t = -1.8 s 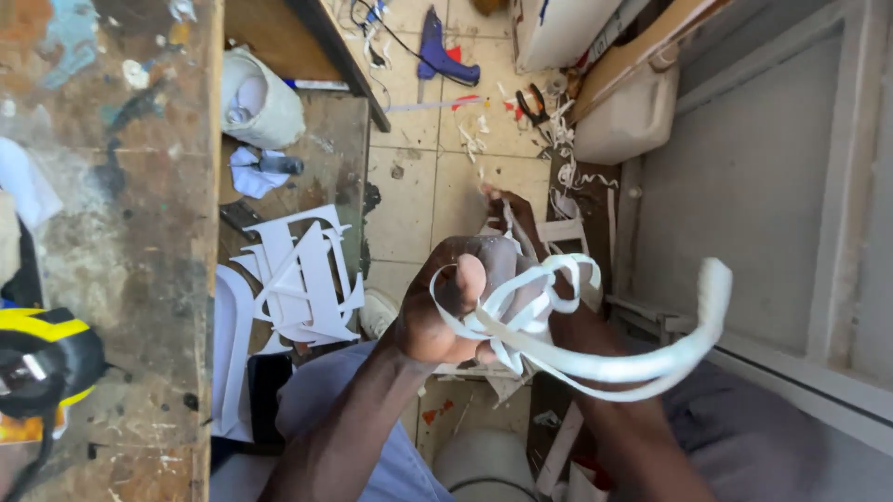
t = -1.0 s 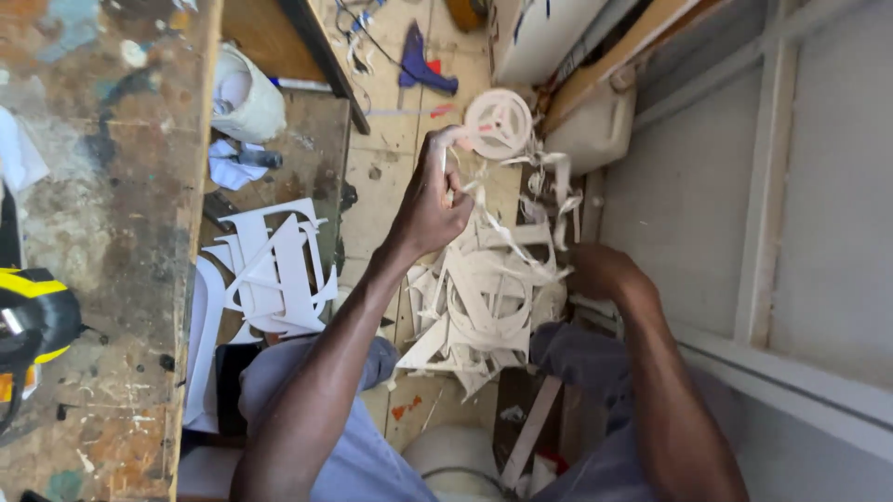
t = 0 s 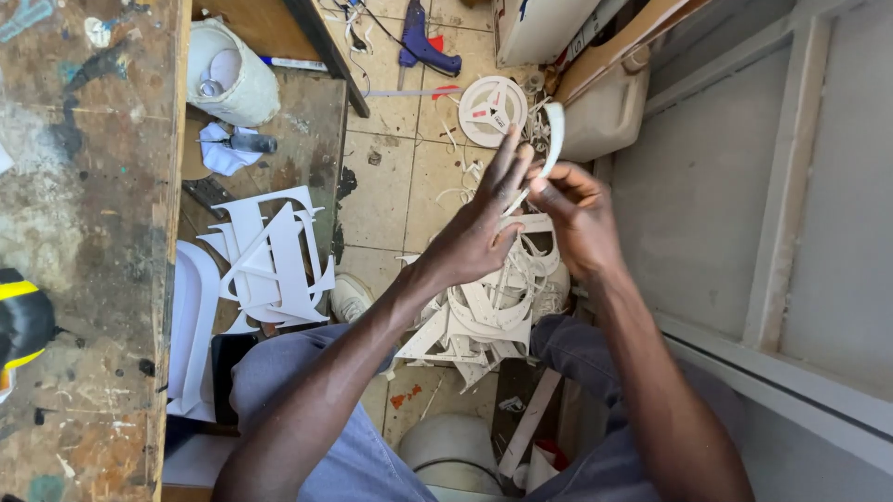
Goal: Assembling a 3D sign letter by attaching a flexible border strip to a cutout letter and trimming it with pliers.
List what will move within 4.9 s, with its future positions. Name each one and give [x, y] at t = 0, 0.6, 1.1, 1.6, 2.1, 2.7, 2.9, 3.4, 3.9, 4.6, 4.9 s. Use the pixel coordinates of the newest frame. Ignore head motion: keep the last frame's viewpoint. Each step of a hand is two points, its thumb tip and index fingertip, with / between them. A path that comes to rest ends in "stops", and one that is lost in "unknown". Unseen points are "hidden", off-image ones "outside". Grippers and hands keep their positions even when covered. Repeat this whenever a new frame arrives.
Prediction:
white flexible strip: [541, 170] [543, 183] [554, 158] [485, 192] [476, 183] [435, 195] [433, 194] [437, 190] [525, 152] [613, 113] [681, 149]
white cutout letter A: [275, 262] [275, 262] [275, 262] [275, 262] [275, 262] [246, 274] [245, 267] [345, 212] [445, 192] [524, 179] [529, 126]
left hand: [515, 221]/[533, 148] [518, 219]/[525, 197] [334, 132]/[337, 122] [492, 169]/[508, 160] [420, 149]/[442, 140] [298, 265]/[252, 254] [295, 268]/[245, 254] [382, 245]/[349, 214] [408, 199]/[391, 168] [440, 150]/[451, 130] [440, 142]/[441, 131]
right hand: [533, 185]/[533, 176] [525, 195]/[526, 184] [854, 134]/[858, 129] [504, 225]/[489, 203] [486, 209]/[486, 217] [444, 214]/[447, 220] [443, 215]/[448, 222] [431, 216]/[437, 207] [496, 172]/[515, 163] [609, 155]/[601, 164] [683, 141]/[680, 150]

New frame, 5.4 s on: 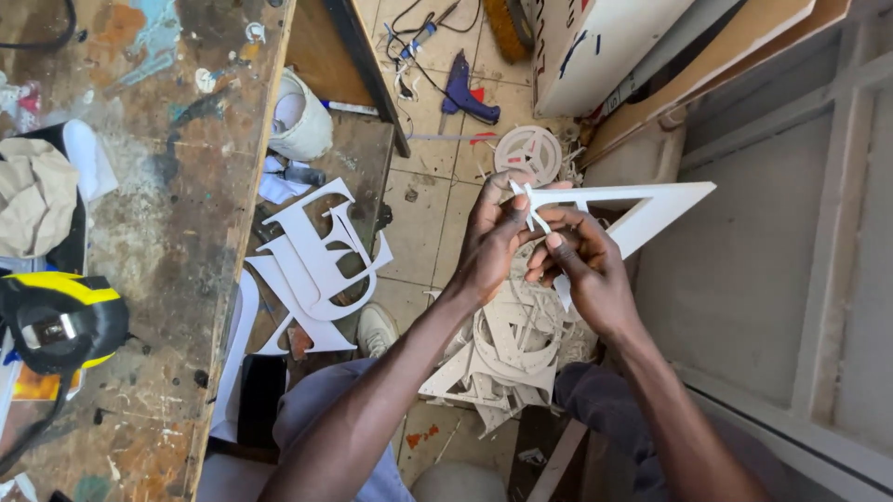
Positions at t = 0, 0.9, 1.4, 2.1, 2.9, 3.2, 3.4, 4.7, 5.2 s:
white flexible strip: [539, 219] [550, 222] [620, 213] [539, 274] [557, 268] [559, 267] [563, 266] [575, 246] [575, 230]
white cutout letter A: [614, 219] [620, 220] [525, 275] [491, 321] [512, 341] [512, 342] [511, 341] [522, 323] [532, 312]
left hand: [526, 194]/[533, 174] [525, 196]/[536, 182] [514, 193]/[522, 192] [546, 263]/[546, 256] [545, 255]/[557, 257] [545, 254]/[561, 256] [542, 255]/[561, 258] [548, 259]/[562, 244] [551, 244]/[564, 228]
right hand: [553, 239]/[542, 213] [557, 235]/[556, 242] [623, 228]/[624, 229] [545, 281]/[542, 273] [541, 272]/[542, 270] [541, 271]/[544, 269] [546, 270]/[546, 267] [566, 251]/[562, 244] [591, 231]/[589, 229]

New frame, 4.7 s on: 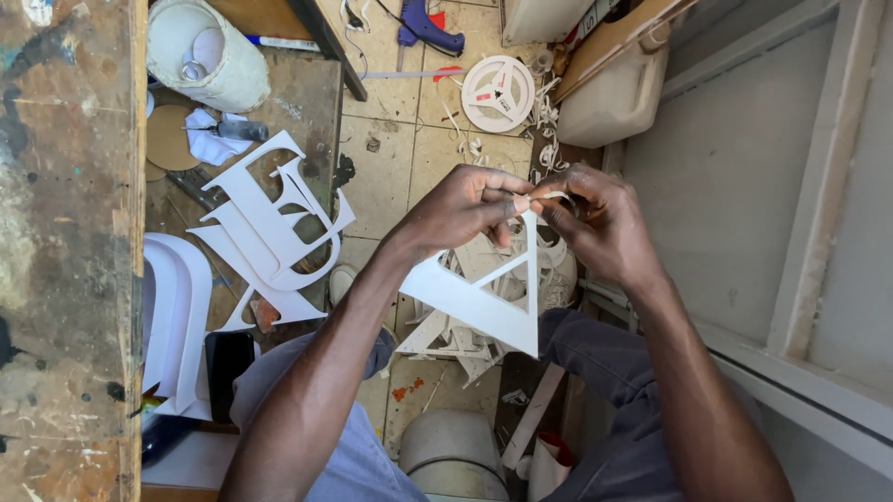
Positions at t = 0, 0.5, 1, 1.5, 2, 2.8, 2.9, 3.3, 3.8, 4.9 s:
white flexible strip: [547, 197] [547, 179] [543, 175] [533, 167] [529, 164] [520, 164] [516, 163] [510, 160] [520, 179] [515, 170]
white cutout letter A: [488, 290] [497, 279] [508, 269] [514, 268] [506, 268] [506, 269] [507, 268] [510, 272] [510, 260] [504, 240]
left hand: [518, 213]/[533, 194] [520, 197]/[534, 176] [522, 182]/[546, 168] [515, 173]/[523, 165] [517, 171]/[529, 148] [512, 171]/[528, 158] [506, 169]/[524, 154] [502, 159]/[521, 148] [506, 160]/[526, 159] [495, 152]/[506, 127]
right hand: [536, 203]/[531, 195] [564, 178]/[562, 176] [561, 176]/[563, 175] [543, 181]/[541, 182] [536, 184]/[529, 177] [538, 193]/[522, 180] [540, 196]/[522, 181] [540, 200]/[517, 186] [539, 188]/[527, 167] [528, 186]/[527, 187]

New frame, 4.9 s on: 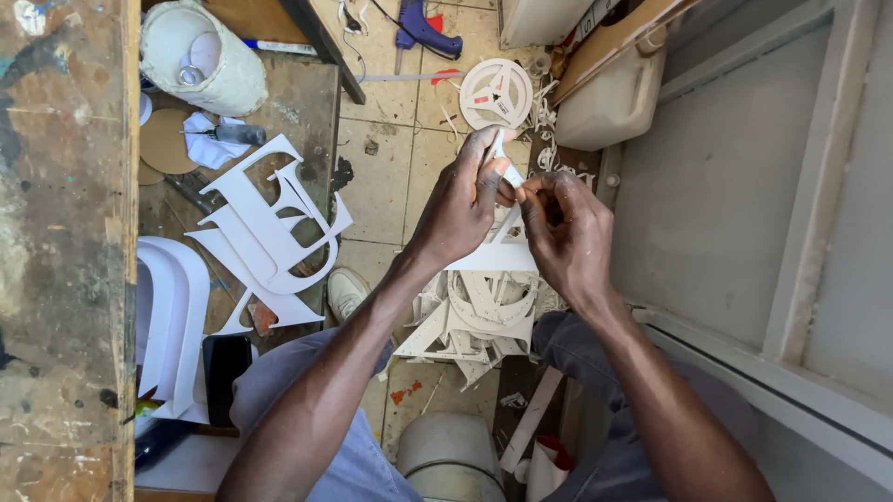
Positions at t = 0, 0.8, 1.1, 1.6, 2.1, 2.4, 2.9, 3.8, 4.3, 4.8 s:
white flexible strip: [511, 174] [505, 174] [501, 172] [506, 176] [496, 198] [583, 213] [527, 201] [539, 178] [539, 188] [555, 177]
white cutout letter A: [500, 244] [489, 238] [488, 235] [487, 234] [496, 208] [500, 234] [521, 223] [539, 205] [543, 183] [556, 201]
left hand: [490, 157]/[501, 132] [494, 148]/[490, 114] [490, 147]/[483, 110] [494, 146]/[489, 107] [489, 207]/[504, 186] [478, 251]/[486, 230] [468, 232]/[505, 201] [490, 192]/[508, 183] [486, 215]/[508, 177] [495, 210]/[523, 181]
right hand: [523, 190]/[523, 192] [529, 198]/[526, 189] [523, 193]/[515, 189] [524, 199]/[523, 191] [533, 215]/[534, 212] [511, 233]/[513, 235] [556, 207]/[558, 197] [563, 183]/[577, 188] [574, 189]/[570, 192] [577, 180]/[583, 178]

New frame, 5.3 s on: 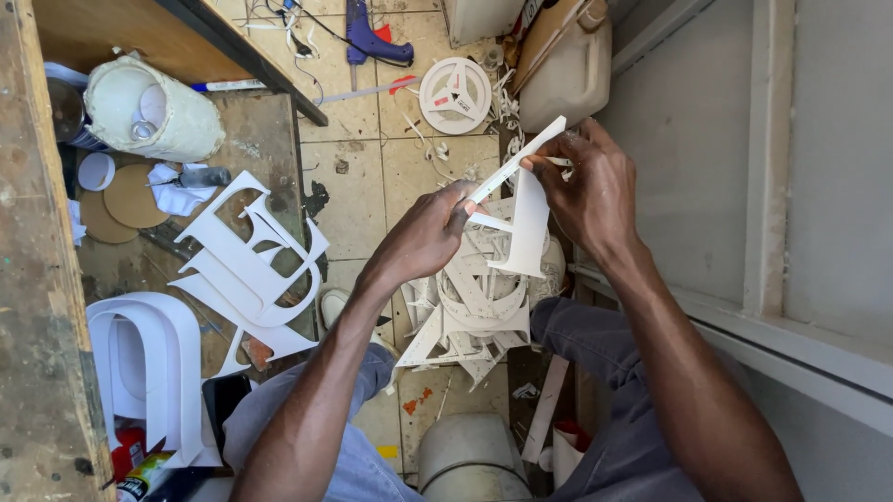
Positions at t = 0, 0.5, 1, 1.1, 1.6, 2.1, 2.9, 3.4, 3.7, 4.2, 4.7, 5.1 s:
white flexible strip: [513, 166] [532, 157] [502, 184] [493, 171] [478, 167] [470, 173] [454, 185] [450, 188] [449, 184] stops
white cutout letter A: [520, 202] [536, 198] [493, 227] [484, 226] [483, 218] [474, 227] [458, 235] [451, 231] [447, 231] [448, 218] stops
left hand: [464, 209]/[486, 196] [472, 213]/[495, 196] [473, 190]/[488, 178] [463, 185]/[476, 175] [462, 170]/[469, 169] [459, 175]/[470, 168] [441, 155]/[449, 179] [440, 158]/[456, 178] [443, 152]/[454, 175] [452, 160]/[464, 165] [452, 159]/[461, 161] [449, 157]/[458, 154]
right hand: [529, 158]/[538, 156] [533, 154]/[557, 149] [498, 198]/[494, 187] [524, 177]/[518, 165] [495, 175]/[487, 166] [488, 189]/[476, 179] [475, 212]/[453, 181] [470, 210]/[454, 195] [468, 207]/[453, 194] [479, 201]/[464, 175] [479, 200]/[461, 175] [469, 206]/[451, 181]

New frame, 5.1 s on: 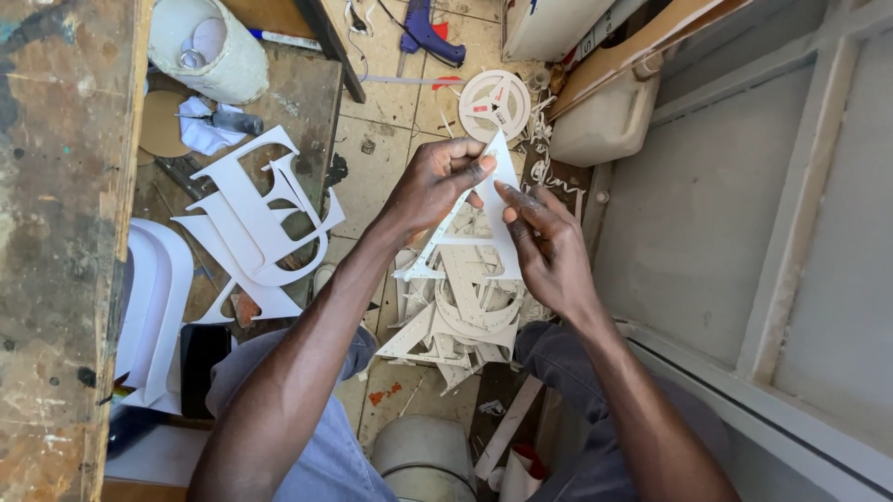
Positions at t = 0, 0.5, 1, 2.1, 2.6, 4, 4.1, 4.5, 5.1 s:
white flexible strip: [488, 181] [496, 176] [465, 171] [483, 173] [471, 140] [508, 206] [509, 203] [513, 183] [530, 191]
white cutout letter A: [477, 220] [483, 217] [457, 192] [476, 173] [436, 141] [502, 216] [502, 213] [505, 192] [512, 202]
left hand: [497, 161]/[503, 160] [511, 164]/[512, 164] [448, 126]/[455, 132] [488, 172]/[484, 162] [397, 89]/[371, 65] [482, 213]/[500, 191] [481, 211]/[499, 197] [487, 198]/[491, 175] [504, 208]/[499, 198]
right hand: [508, 211]/[495, 183] [522, 220]/[501, 185] [510, 221]/[487, 192] [510, 206]/[508, 177] [551, 192]/[551, 197] [513, 222]/[543, 174] [519, 209]/[564, 158] [536, 194]/[557, 200] [528, 193]/[548, 200]

